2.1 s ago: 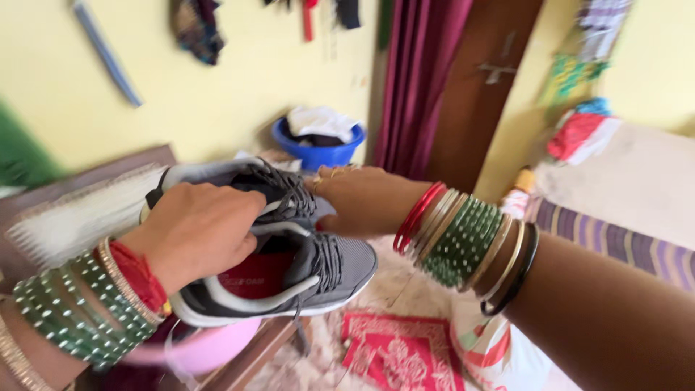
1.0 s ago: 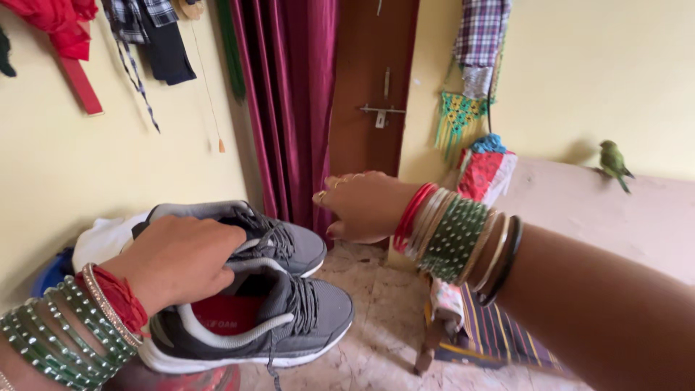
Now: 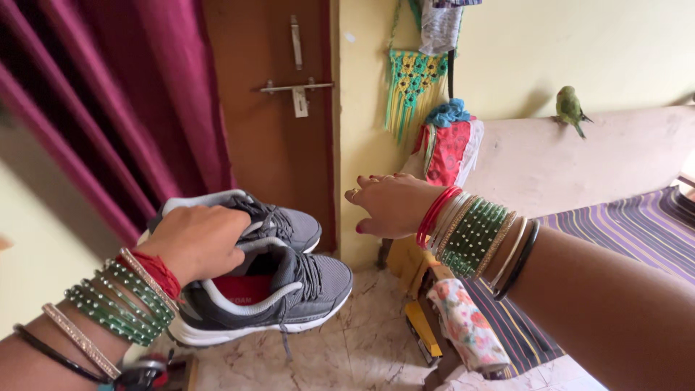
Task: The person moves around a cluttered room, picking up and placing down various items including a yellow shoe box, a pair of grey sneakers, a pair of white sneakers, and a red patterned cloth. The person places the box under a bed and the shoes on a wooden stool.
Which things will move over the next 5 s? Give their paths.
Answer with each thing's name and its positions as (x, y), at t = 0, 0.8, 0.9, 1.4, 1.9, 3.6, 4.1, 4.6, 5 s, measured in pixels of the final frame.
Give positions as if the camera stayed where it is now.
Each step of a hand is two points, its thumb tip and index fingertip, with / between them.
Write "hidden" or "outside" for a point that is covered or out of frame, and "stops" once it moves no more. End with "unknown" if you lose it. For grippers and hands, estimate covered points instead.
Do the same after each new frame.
pair of grey sneakers: (255, 272) (290, 204) (303, 205) (343, 233) (358, 257) (397, 283) stops
left hand: (231, 247)/(228, 240) (288, 178)/(288, 175) (302, 181)/(302, 178) (343, 213)/(343, 210) (365, 244)/(364, 240) (414, 272)/(417, 265) (415, 213)/(416, 212) (443, 224)/(447, 222) (444, 224)/(450, 221)
right hand: (361, 228)/(352, 194) (377, 188)/(381, 174) (389, 194)/(395, 182) (412, 239)/(424, 226) (417, 252)/(440, 230) (446, 241)/(445, 229) (431, 242)/(445, 222) (427, 243)/(449, 230) (438, 255)/(471, 257)

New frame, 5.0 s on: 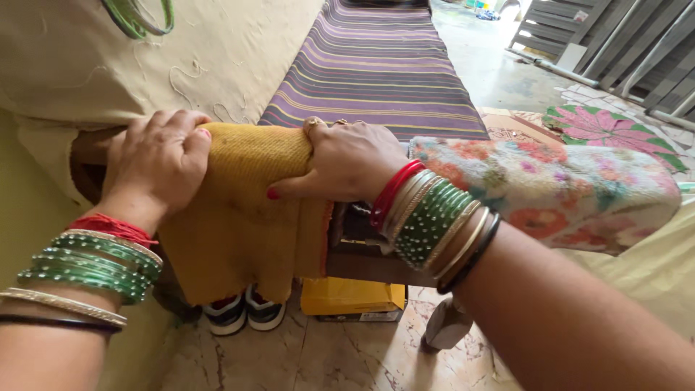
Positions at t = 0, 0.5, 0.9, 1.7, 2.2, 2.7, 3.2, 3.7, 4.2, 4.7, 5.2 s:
left hand: (203, 127)/(207, 114) (221, 121)/(223, 114) (221, 112)/(222, 96) unknown
right hand: (276, 195)/(321, 138) (295, 189)/(343, 128) (278, 138)/(332, 83) outside unknown

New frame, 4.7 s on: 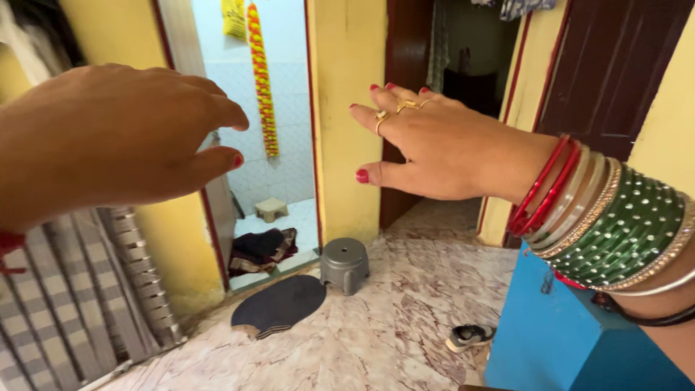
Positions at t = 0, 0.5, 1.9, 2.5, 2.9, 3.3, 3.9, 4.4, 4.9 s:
pair of white and dark sneakers: (470, 338) (470, 338) (470, 338) (470, 338) (470, 338) (470, 338) (470, 338) (470, 338) (657, 367)
left hand: (231, 156)/(231, 123) (415, 90)/(421, 72) (566, 40)/(567, 34) (632, 62)/(640, 56) (662, 90)/(671, 85) (677, 151)/(687, 151) (646, 238)/(659, 234) (629, 311)/(632, 311) (606, 356)/(619, 352)
right hand: (368, 175)/(362, 105) (520, 131)/(527, 78) (624, 73)/(639, 52) (676, 96)/outside outside (685, 202)/outside (653, 279)/(679, 288) (642, 338)/(660, 351) (659, 378)/(671, 381)

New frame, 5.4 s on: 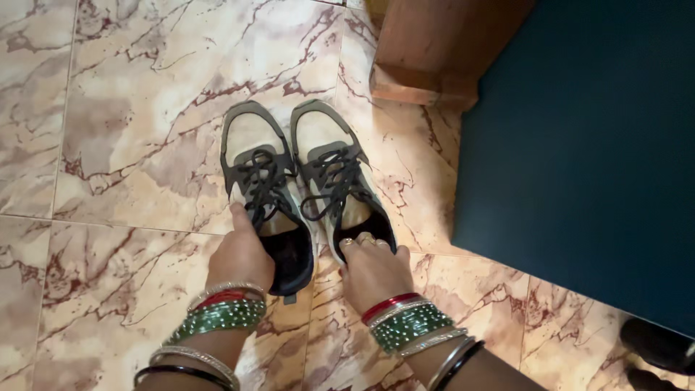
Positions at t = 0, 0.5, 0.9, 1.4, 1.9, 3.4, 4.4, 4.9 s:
pair of white and dark sneakers: (304, 190) (269, 196) (265, 190) hidden hidden hidden hidden hidden
left hand: (257, 252)/(230, 204) (346, 305)/(325, 230) (326, 279)/(303, 253) unknown
right hand: (347, 268)/(346, 251) (343, 250)/(336, 224) (351, 252)/(351, 216) unknown

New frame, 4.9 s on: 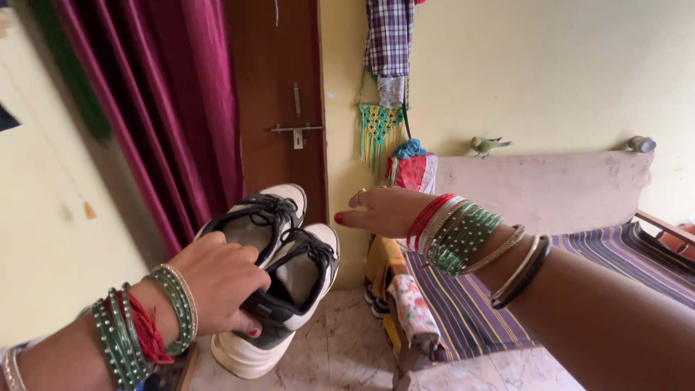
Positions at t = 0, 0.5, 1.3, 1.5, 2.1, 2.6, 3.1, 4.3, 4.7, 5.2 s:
pair of white and dark sneakers: (269, 277) (276, 202) (343, 214) (347, 221) (361, 255) (378, 306) (402, 331) (417, 341) (417, 341) hidden
left hand: (255, 339)/(253, 297) (262, 234)/(266, 215) (326, 226)/(336, 220) (333, 230)/(345, 227) (350, 264)/(359, 265) (367, 317)/(373, 312) (394, 346)/(400, 340) (448, 294)/(449, 292) (440, 286)/(440, 287) (442, 291)/(442, 290)
right hand: (342, 216)/(358, 206) (345, 191)/(342, 183) (391, 226)/(415, 221) (399, 234)/(424, 234) (414, 280)/(438, 287) (430, 304)/(453, 314) (435, 298)/(462, 306) (446, 306)/(455, 315) (438, 297)/(452, 301) (439, 299)/(457, 300)

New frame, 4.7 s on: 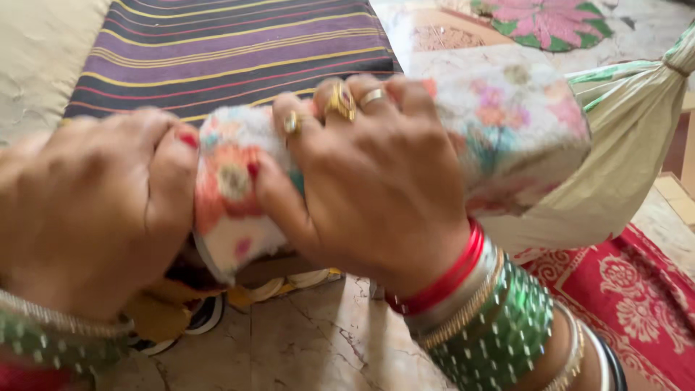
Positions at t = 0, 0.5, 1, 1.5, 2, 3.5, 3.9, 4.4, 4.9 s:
red patterned cloth: (624, 304) (624, 304) (624, 304) (624, 304) (624, 304) (624, 304) (624, 304) (591, 342) outside
left hand: (182, 139)/(174, 151) (212, 141)/(195, 146) outside unknown
right hand: (256, 161)/(293, 107) (272, 161)/(301, 81) unknown

